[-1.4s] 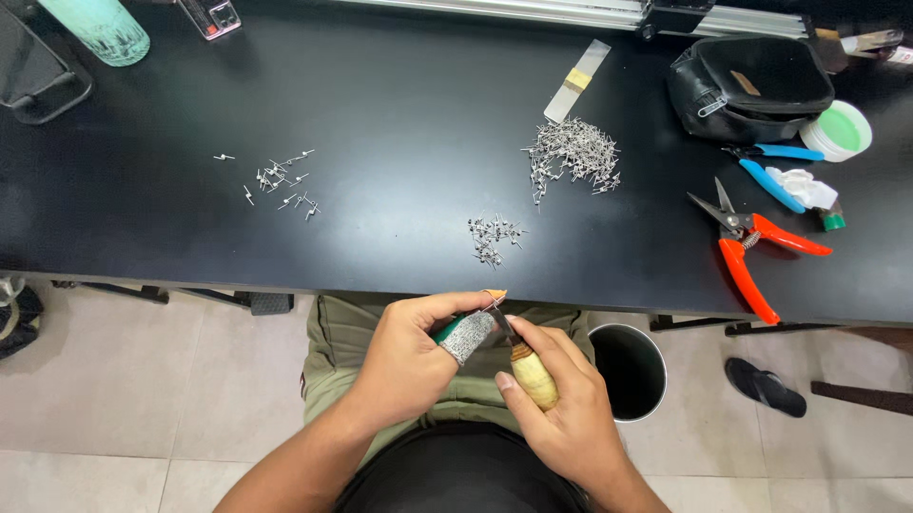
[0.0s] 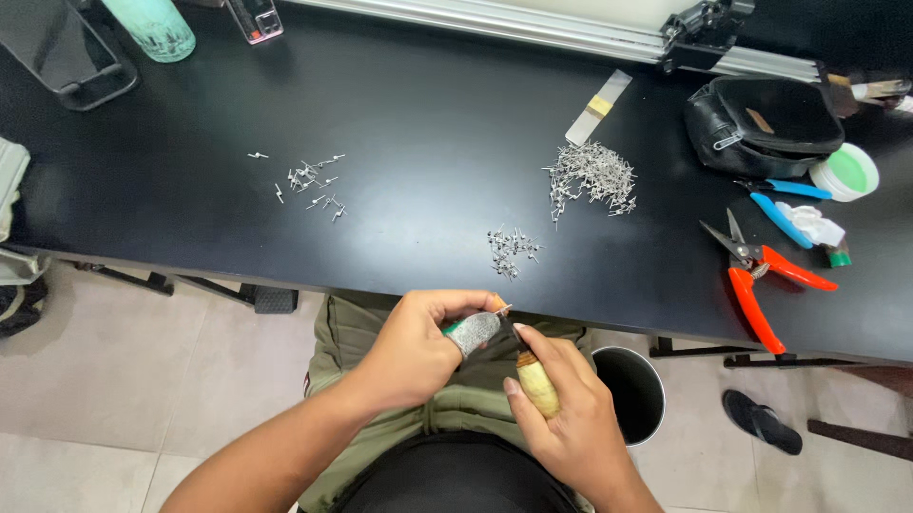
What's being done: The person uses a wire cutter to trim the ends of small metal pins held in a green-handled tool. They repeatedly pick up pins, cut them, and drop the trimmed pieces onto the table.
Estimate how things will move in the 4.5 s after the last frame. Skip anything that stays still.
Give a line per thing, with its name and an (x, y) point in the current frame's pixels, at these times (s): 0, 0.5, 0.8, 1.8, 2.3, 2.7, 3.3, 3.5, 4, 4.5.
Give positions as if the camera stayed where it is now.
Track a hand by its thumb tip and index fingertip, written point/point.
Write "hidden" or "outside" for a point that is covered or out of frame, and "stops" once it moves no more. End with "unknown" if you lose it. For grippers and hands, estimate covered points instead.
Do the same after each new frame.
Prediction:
green-handled pliers: (454, 328) (459, 332) (458, 331) hidden hidden (465, 423) (469, 423) (465, 419) (460, 412) (328, 268)
wooden-handled blade tool: (531, 366) (532, 367) (536, 370) (524, 374) (565, 395) (554, 407) (555, 415) (550, 410) (548, 405) (604, 337)
small metal pin: (506, 309) (505, 314) (499, 308) (488, 317) (481, 373) (474, 433) (477, 434) (472, 430) (471, 423) hidden
left hand: (485, 332)/(506, 317) (477, 339)/(505, 318) (470, 334)/(492, 307) (476, 335)/(483, 321) (471, 414)/(476, 398) (463, 422)/(448, 431) (468, 424)/(442, 434) (462, 414)/(442, 433) (458, 412)/(442, 426) (354, 244)/(341, 218)
right hand: (512, 384)/(518, 329) (512, 386)/(515, 330) (516, 390)/(518, 333) (517, 382)/(516, 332) (553, 395)/(541, 383) (559, 422)/(518, 405) (545, 428)/(529, 407) (541, 419)/(520, 403) (555, 416)/(525, 387) (572, 340)/(587, 291)

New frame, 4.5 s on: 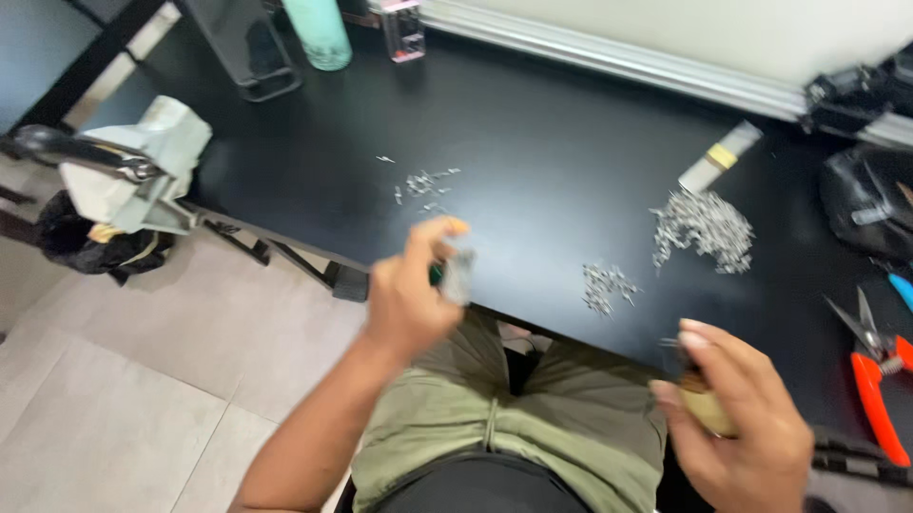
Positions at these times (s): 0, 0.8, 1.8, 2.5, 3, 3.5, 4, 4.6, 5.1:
green-handled pliers: (437, 271) (468, 264) (601, 377) (549, 365) (546, 361) (543, 358) (544, 359) (546, 360) hidden
wooden-handled blade tool: (699, 390) (676, 301) (711, 374) (623, 422) (617, 417) stops
small metal pin: hidden hidden (635, 377) (599, 351) (607, 350) (598, 351) stops
left hand: (462, 253)/(456, 228) (493, 265)/(506, 232) (603, 386)/(641, 366) (590, 373)/(601, 352) (565, 366)/(599, 347) (570, 369)/(599, 370) (538, 377)/(595, 342) (555, 369)/(592, 352) (532, 375)/(586, 350)
right hand: (661, 386)/(687, 339) (651, 320)/(664, 288) (643, 373)/(667, 355) (597, 428)/(613, 378) (594, 427)/(611, 374) (594, 417)/(610, 370) (593, 422)/(610, 371) (591, 425)/(601, 374) (592, 427)/(603, 376)

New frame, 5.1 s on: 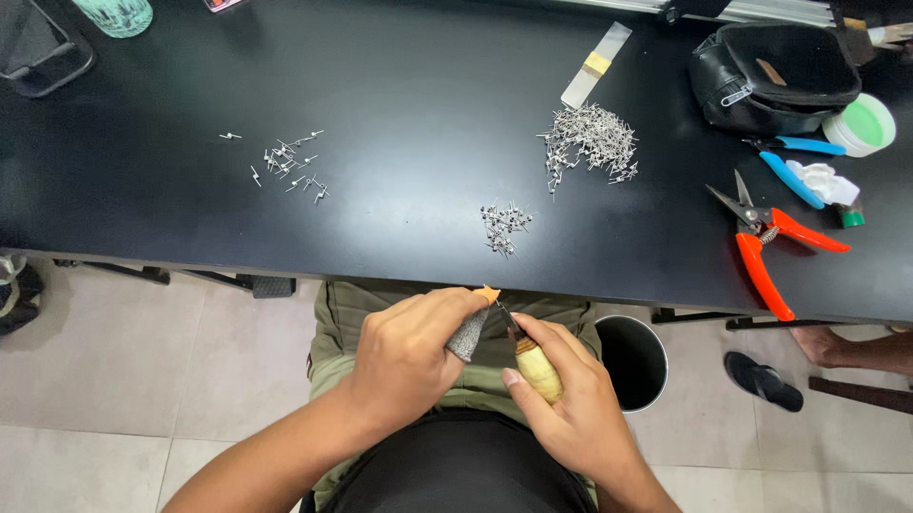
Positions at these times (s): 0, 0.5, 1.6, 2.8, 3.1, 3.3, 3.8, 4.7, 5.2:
green-handled pliers: hidden hidden (449, 340) (444, 317) (446, 313) (451, 317) (444, 314) (252, 224) (392, 245)
wooden-handled blade tool: (531, 355) (529, 360) (535, 360) (520, 360) (527, 363) (529, 362) (532, 369) (620, 270) (539, 208)
small metal pin: (498, 301) (496, 306) (491, 312) (494, 301) (492, 296) (499, 302) (491, 301) (289, 184) hidden
left hand: (437, 339)/(484, 300) (470, 312)/(492, 311) (448, 328)/(481, 326) (487, 323)/(498, 305) (485, 317)/(496, 299) (493, 324)/(503, 306) (488, 321)/(494, 301) (260, 228)/(276, 180) (416, 244)/(430, 219)
right hand: (510, 373)/(513, 319) (510, 375)/(511, 323) (514, 379)/(521, 323) (500, 378)/(508, 324) (509, 383)/(513, 327) (511, 379)/(515, 323) (512, 390)/(514, 333) (587, 281)/(601, 230) (531, 225)/(531, 200)

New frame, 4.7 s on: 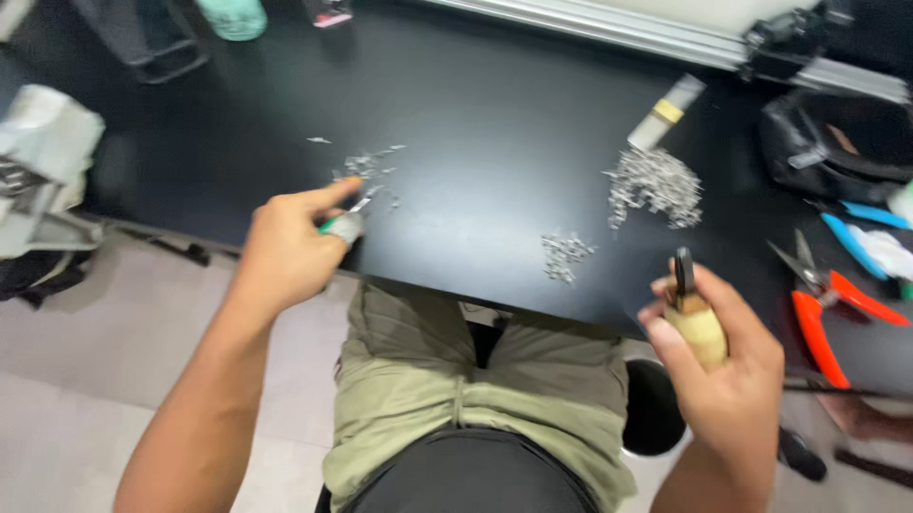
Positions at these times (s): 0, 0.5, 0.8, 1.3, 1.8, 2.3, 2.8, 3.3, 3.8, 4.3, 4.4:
green-handled pliers: (334, 224) (464, 261) (509, 288) (549, 340) (512, 332) stops
wooden-handled blade tool: (692, 315) (605, 242) (623, 247) (656, 322) (599, 367) (585, 386) stops
small metal pin: hidden hidden hidden (589, 327) (563, 317) (563, 322) (567, 314) (571, 322) (563, 322) stops
left hand: (342, 229)/(360, 186) (486, 262)/(504, 241) (533, 291)/(552, 267) (571, 338)/(600, 327) (554, 338)/(567, 316) (552, 344)/(564, 323) (507, 342)/(560, 307) (506, 355)/(564, 315) (557, 338)/(568, 332) (526, 344)/(558, 324) (530, 347)/(562, 331)
right hand: (656, 321)/(674, 273) (594, 258)/(599, 234) (608, 267)/(611, 236) (588, 327)/(620, 299) (574, 380)/(593, 316) (563, 397)/(572, 342) (560, 394)/(569, 339) (568, 401)/(579, 347) (566, 395)/(576, 343) stops

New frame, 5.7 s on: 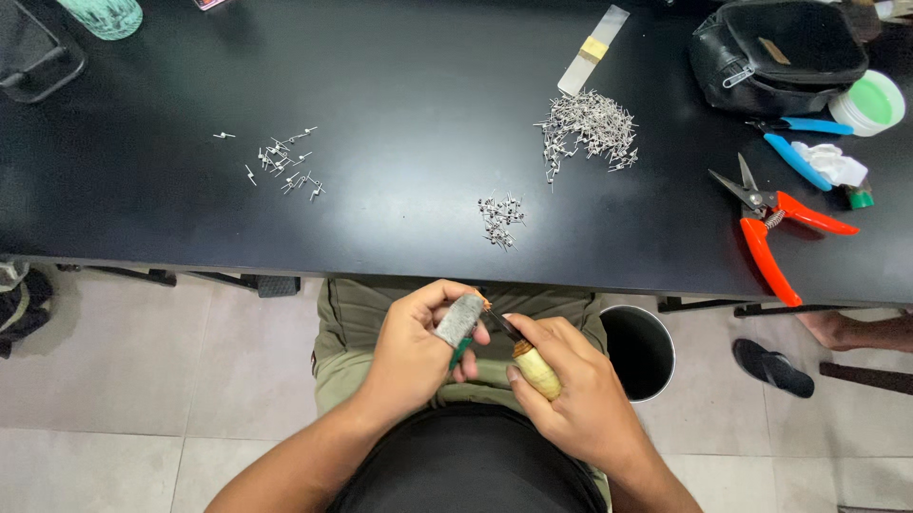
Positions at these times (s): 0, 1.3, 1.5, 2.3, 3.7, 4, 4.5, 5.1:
green-handled pliers: (461, 349) (467, 392) (467, 391) (467, 390) (248, 208) (302, 233) (435, 256) hidden
wooden-handled blade tool: (528, 358) (560, 386) (559, 386) (553, 381) (548, 290) (578, 211) (519, 183) (636, 233)
small metal pin: (488, 308) (476, 407) (477, 407) (476, 405) hidden hidden hidden hidden
left hand: (481, 300)/(485, 310) (466, 392)/(452, 401) (466, 390)/(455, 399) (466, 394)/(446, 401) (259, 206)/(255, 183) (339, 215)/(333, 190) (464, 254)/(470, 225) (489, 297)/(521, 270)
right hand: (512, 370)/(508, 319) (537, 388)/(521, 375) (544, 387)/(527, 376) (549, 389)/(528, 365) (519, 290)/(523, 247) (537, 233)/(558, 186) (519, 211)/(520, 184) (578, 252)/(595, 221)

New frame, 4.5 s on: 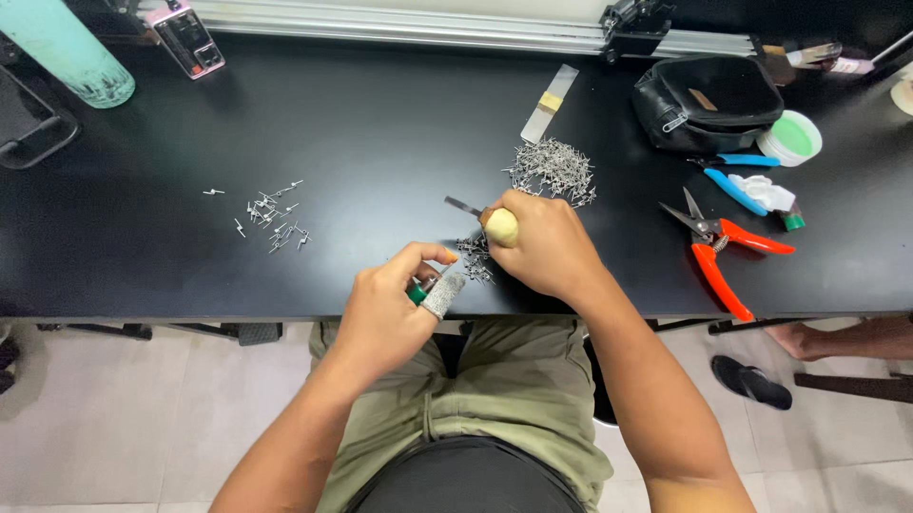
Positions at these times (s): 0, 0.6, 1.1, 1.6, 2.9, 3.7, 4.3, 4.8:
green-handled pliers: (418, 292) hidden hidden (441, 344) hidden (436, 340) (439, 350) (441, 358)
wooden-handled blade tool: (492, 221) (597, 261) (583, 337) (521, 378) (520, 375) (519, 374) (523, 374) (517, 378)
left hand: (445, 289)/(449, 262) (470, 327)/(497, 300) (469, 369)/(525, 336) (473, 340)/(485, 312) (449, 355)/(482, 318) (450, 348)/(480, 318) (448, 345)/(471, 322) (470, 347)/(460, 318)
right hand: (494, 246)/(493, 221) (548, 281)/(561, 252) (526, 345)/(545, 327) (497, 395)/(504, 341) (504, 391)/(506, 336) (503, 391)/(501, 339) (505, 393)/(503, 339) (500, 393)/(494, 343)

